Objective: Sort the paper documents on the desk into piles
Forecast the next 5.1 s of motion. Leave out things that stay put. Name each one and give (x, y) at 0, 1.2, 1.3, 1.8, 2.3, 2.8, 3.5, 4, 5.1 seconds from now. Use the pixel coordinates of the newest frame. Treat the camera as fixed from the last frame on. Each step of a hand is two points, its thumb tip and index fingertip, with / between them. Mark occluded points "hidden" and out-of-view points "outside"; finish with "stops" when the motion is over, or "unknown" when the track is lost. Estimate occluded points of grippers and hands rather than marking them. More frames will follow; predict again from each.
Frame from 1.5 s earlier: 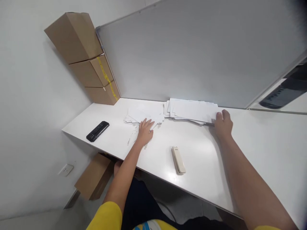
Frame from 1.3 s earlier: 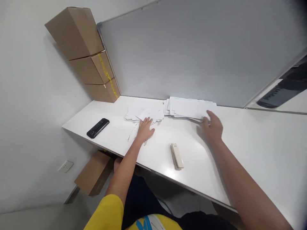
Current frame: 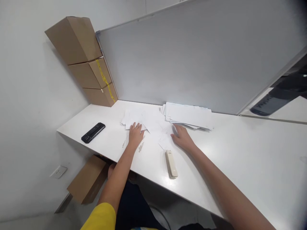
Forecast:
white paper sheets: (158, 128) (157, 136) (157, 137) (155, 130) (151, 129) (150, 132) (174, 193) (200, 205) (206, 196)
left hand: (143, 130)/(143, 126) (138, 142)/(145, 134) (138, 141)/(145, 132) (136, 134)/(139, 134) (137, 132)/(133, 125) (135, 132)/(133, 130) (134, 129)/(138, 132) (142, 135)/(145, 138) (185, 173)/(191, 162)
right hand: (173, 133)/(172, 123) (172, 132)/(167, 128) (169, 133)/(166, 127) (172, 134)/(169, 128) (165, 136)/(166, 130) (166, 134)/(168, 131) (203, 189)/(201, 187) (227, 206)/(222, 204) (221, 195)/(215, 196)

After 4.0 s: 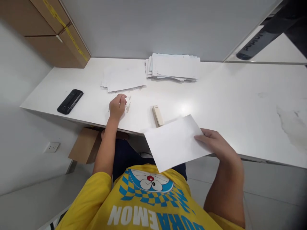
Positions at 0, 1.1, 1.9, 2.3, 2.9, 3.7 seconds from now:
white paper sheets: (177, 142) (181, 135) hidden hidden (170, 67) (170, 67)
white paper sheets: (126, 78) (126, 78) (126, 78) (122, 82) (127, 81) (162, 89)
left hand: (124, 96)/(127, 100) (167, 123)/(172, 114) (128, 91)/(127, 84) (123, 93)/(125, 86) (128, 90)/(129, 90) (146, 96)/(135, 84)
right hand: (195, 138)/(191, 137) (192, 131)/(188, 133) unknown

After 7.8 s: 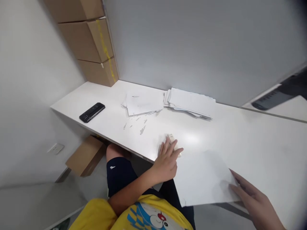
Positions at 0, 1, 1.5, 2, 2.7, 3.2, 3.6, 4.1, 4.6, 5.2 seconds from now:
white paper sheets: (204, 178) (193, 117) (190, 99) (192, 100) (196, 99) stops
paper sheets with printed text lines: hidden hidden hidden (145, 101) (147, 102) (167, 119) (179, 112) (167, 127) (171, 125) (175, 117)
left hand: (174, 161)/(184, 149) (179, 155)/(182, 140) (180, 158)/(180, 137) (180, 159)/(177, 131) (135, 114)/(138, 109) (145, 122)/(152, 120) (138, 107)/(141, 105) (143, 107)/(142, 102) (162, 135)/(165, 131) (157, 126)/(146, 109)

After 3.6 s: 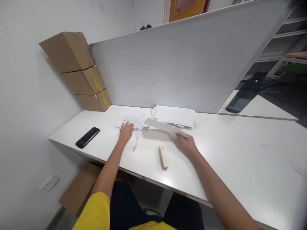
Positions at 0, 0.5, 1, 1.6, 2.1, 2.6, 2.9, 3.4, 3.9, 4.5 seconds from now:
paper sheets with printed text lines: (166, 128) (158, 143) (161, 140) (161, 133) (161, 135) (160, 133) (162, 134) (160, 135) (166, 147) (195, 191)
left hand: (131, 128)/(133, 125) (134, 128)/(134, 123) (154, 151)/(158, 147) (147, 143)/(135, 130) (142, 141)/(133, 129) unknown
right hand: (176, 133)/(177, 138) (176, 143)/(168, 139) (179, 133)/(171, 129) (175, 136)/(174, 133) (175, 132)/(174, 129) (173, 136)/(173, 133) (173, 136)/(172, 135) (171, 136)/(171, 133) (188, 154)/(185, 152) (217, 191)/(213, 186)

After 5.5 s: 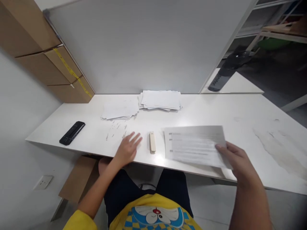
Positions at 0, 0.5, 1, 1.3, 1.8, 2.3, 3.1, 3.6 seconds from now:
white paper sheets: (120, 107) (122, 110) (129, 117) (136, 122) (133, 123) (140, 125) (152, 118) (152, 116)
left hand: (134, 145)/(141, 135) (123, 121)/(123, 116) (126, 125)/(128, 124) (127, 131)/(127, 128) (127, 131)/(129, 131) unknown

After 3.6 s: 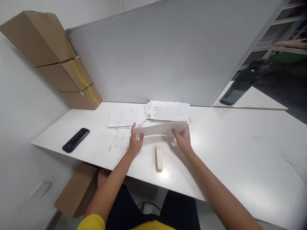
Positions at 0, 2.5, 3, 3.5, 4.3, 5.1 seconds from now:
cream stapler: (159, 158) (160, 165) (160, 160) stops
white paper sheets: (161, 129) hidden (166, 113) stops
printed form sheet: (126, 117) (126, 117) (126, 119) (145, 132) (168, 130) (170, 128)
white paper sheet: hidden hidden hidden (123, 120) (123, 120) (122, 113)
left hand: (143, 134)/(135, 124) (169, 177)/(170, 159) (140, 131)/(140, 123) (153, 138)/(161, 135) (148, 124)/(147, 129) (121, 122)/(112, 122)

